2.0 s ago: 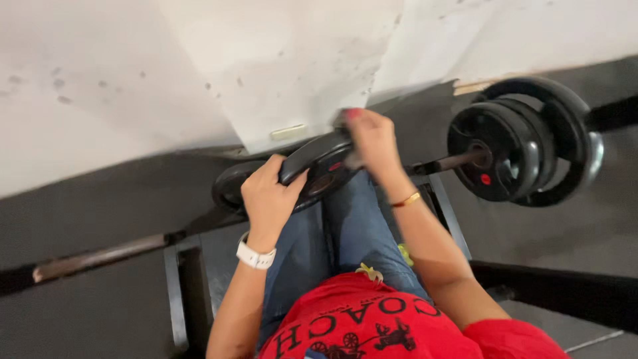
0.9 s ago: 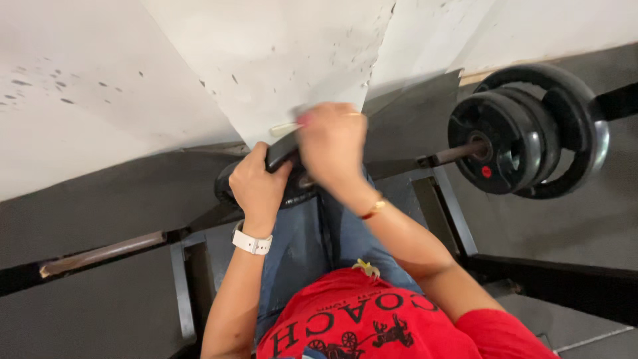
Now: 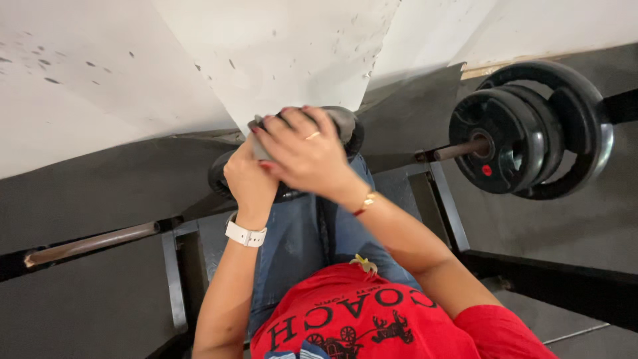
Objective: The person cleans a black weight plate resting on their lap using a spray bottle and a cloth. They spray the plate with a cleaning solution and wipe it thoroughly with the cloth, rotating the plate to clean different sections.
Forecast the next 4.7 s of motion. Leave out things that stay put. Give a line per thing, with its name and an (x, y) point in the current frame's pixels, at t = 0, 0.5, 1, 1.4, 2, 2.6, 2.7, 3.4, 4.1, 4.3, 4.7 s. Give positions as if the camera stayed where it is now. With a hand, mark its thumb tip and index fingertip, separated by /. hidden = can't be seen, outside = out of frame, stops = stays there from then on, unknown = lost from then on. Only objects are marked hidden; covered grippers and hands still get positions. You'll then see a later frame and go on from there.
black weight plate: (304, 155) (317, 161) (305, 171) (315, 157) (315, 164) (304, 164) (311, 159) (319, 158) (315, 155) (312, 159) (311, 165)
grey and black cloth: (304, 130) (403, 123) (290, 140) (358, 160) (363, 132) (328, 132) (319, 132) (365, 134) (332, 157) (313, 183) (284, 150)
left hand: (274, 148)/(264, 150) (293, 161)/(276, 153) (287, 154)/(272, 150) (289, 156)/(271, 152) (284, 187)/(273, 187) (297, 190)/(270, 141) (308, 175)/(284, 143) (300, 149)/(282, 143) (302, 149)/(282, 139) (282, 157)/(277, 142) (276, 155)/(279, 156)
right hand: (264, 160)/(262, 128) (381, 134)/(391, 113) (297, 148)/(294, 120) (373, 126)/(373, 133) (373, 108)/(371, 120) (325, 109)/(334, 124) (318, 113)/(324, 121) (363, 143)/(369, 128) (323, 164)/(307, 151) (315, 177)/(306, 172) (285, 140)/(283, 134)

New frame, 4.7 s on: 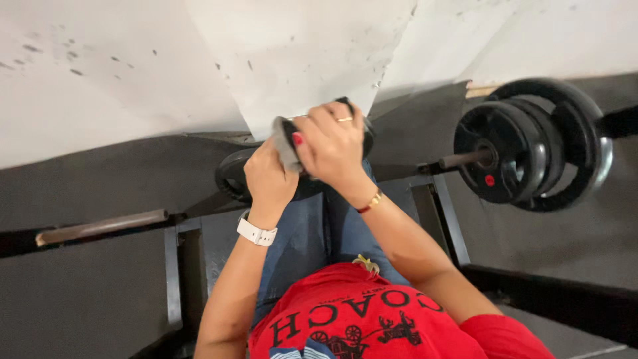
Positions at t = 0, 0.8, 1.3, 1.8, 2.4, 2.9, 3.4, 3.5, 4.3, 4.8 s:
black weight plate: (321, 158) (317, 164) (326, 152) (330, 153) (321, 163) (323, 154) (330, 154) (335, 154) (310, 158) (320, 155)
grey and black cloth: (297, 140) (314, 124) (367, 143) (368, 133) (320, 142) (342, 128) (373, 147) (373, 158) (337, 130) (327, 136)
left hand: (289, 145)/(291, 148) (311, 146)/(299, 144) (304, 139)/(298, 140) (304, 140)/(297, 137) (285, 145)/(294, 137) (283, 149)/(289, 151) (325, 161)/(294, 140) (328, 168)/(298, 146) (306, 188)/(288, 163) (316, 165)/(299, 137)
right hand: (299, 130)/(297, 125) (325, 118)/(330, 123) (369, 112)/(367, 118) (376, 119)/(367, 115) (322, 124)/(330, 121) (280, 138)/(294, 140) (378, 120)/(373, 121) (375, 128)/(369, 130) (335, 109)/(348, 123) (330, 115)/(335, 117)

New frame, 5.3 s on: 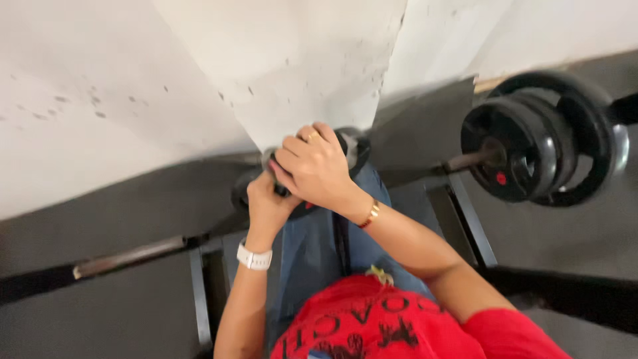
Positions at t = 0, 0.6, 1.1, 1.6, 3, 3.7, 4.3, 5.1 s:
grey and black cloth: (329, 150) (313, 151) (363, 145) (292, 137) (337, 161) (359, 182) (366, 139) (361, 138)
left hand: (305, 182)/(289, 172) (312, 181)/(293, 163) (317, 175)/(295, 153) (309, 168)/(284, 153) (284, 155)/(280, 149) (289, 158)/(284, 151) (314, 180)/(295, 159) (318, 182)/(296, 163)
right hand: (274, 159)/(289, 159) (311, 139)/(320, 144) (361, 119)/(363, 128) (294, 135)/(294, 130) (323, 191)/(321, 167) (362, 177)/(349, 157) (369, 117)/(370, 120) (361, 120)/(365, 127)

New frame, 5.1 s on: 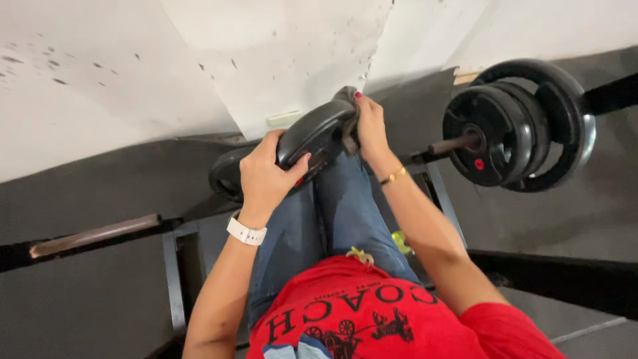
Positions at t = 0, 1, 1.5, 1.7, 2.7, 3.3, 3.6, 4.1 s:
black weight plate: (318, 142) (303, 152) (303, 148) (301, 151) (320, 150) (317, 144) (311, 149) (309, 150)
grey and black cloth: (350, 118) (302, 120) (307, 119) (330, 103) (340, 130) (300, 139) (326, 129) (331, 121)
left hand: (308, 159)/(285, 138) (299, 158)/(279, 141) (290, 157)/(268, 138) (288, 156)/(265, 141) (310, 161)/(289, 146) (303, 173)/(283, 152) (308, 162)/(287, 143) (301, 160)/(282, 141)
right hand: (351, 99)/(354, 107) (307, 133)/(304, 124) (311, 132)/(303, 129) (330, 114)/(324, 110) (343, 104)/(339, 109) (283, 168)/(287, 158) (323, 105)/(327, 110) (328, 134)/(327, 132)

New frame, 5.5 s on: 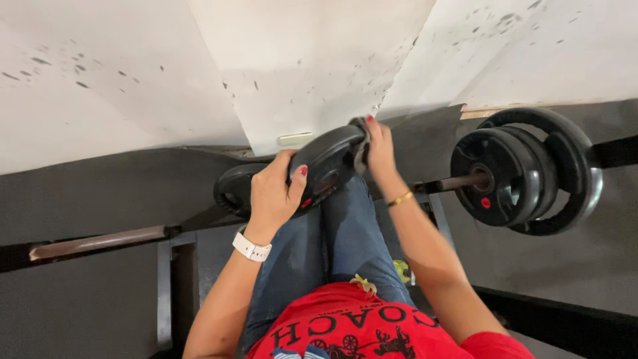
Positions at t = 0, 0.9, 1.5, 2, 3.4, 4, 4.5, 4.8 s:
black weight plate: (325, 168) (315, 160) (347, 193) (364, 219) (313, 175) (328, 174) (320, 172) (327, 168)
grey and black cloth: (360, 143) (322, 182) (355, 236) (413, 273) (329, 138) (369, 182) (314, 129) (369, 166)
left hand: (305, 168)/(302, 155) (293, 154)/(289, 148) (328, 191)/(335, 179) (350, 159)/(350, 155) (309, 179)/(295, 167) (308, 160)/(285, 155) (308, 168)/(284, 152) (272, 160)/(294, 148)
right hand: (369, 121)/(357, 132) (321, 194)/(320, 194) (369, 185)/(346, 191) (407, 237)/(392, 236) (312, 180)/(338, 135) (391, 163)/(384, 154) (297, 139)/(309, 125) (380, 163)/(386, 137)

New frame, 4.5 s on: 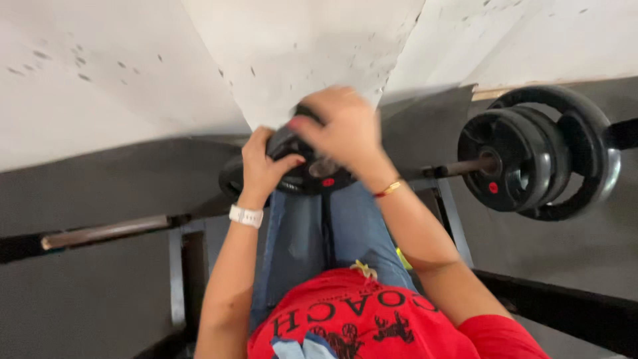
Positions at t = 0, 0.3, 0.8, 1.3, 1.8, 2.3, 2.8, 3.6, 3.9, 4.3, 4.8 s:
black weight plate: (317, 160) (323, 156) (321, 158) (315, 161) (320, 154) (319, 156) (320, 153) (321, 158) (323, 165) (329, 168) (325, 152)
grey and black cloth: (307, 116) (367, 153) (294, 161) (326, 122) (362, 162) (273, 142) (375, 158) (384, 180) (379, 179) (367, 152) (324, 124)
left hand: (303, 156)/(279, 141) (266, 149)/(290, 136) (235, 146)/(285, 132) (303, 152)/(287, 138) (306, 149)/(283, 137) (297, 157)/(275, 146) (306, 152)/(283, 140) (305, 159)/(284, 145) (294, 176)/(270, 158) (315, 192)/(304, 179) (318, 160)/(296, 142)
right hand: (290, 126)/(302, 111) (378, 149)/(384, 122) (285, 183)/(265, 172) (307, 150)/(305, 129) (387, 144)/(381, 130) (271, 142)/(282, 131) (383, 130)/(374, 136) (378, 135)/(367, 145) (390, 139)/(389, 138) (359, 122)/(372, 139) (301, 126)/(308, 130)

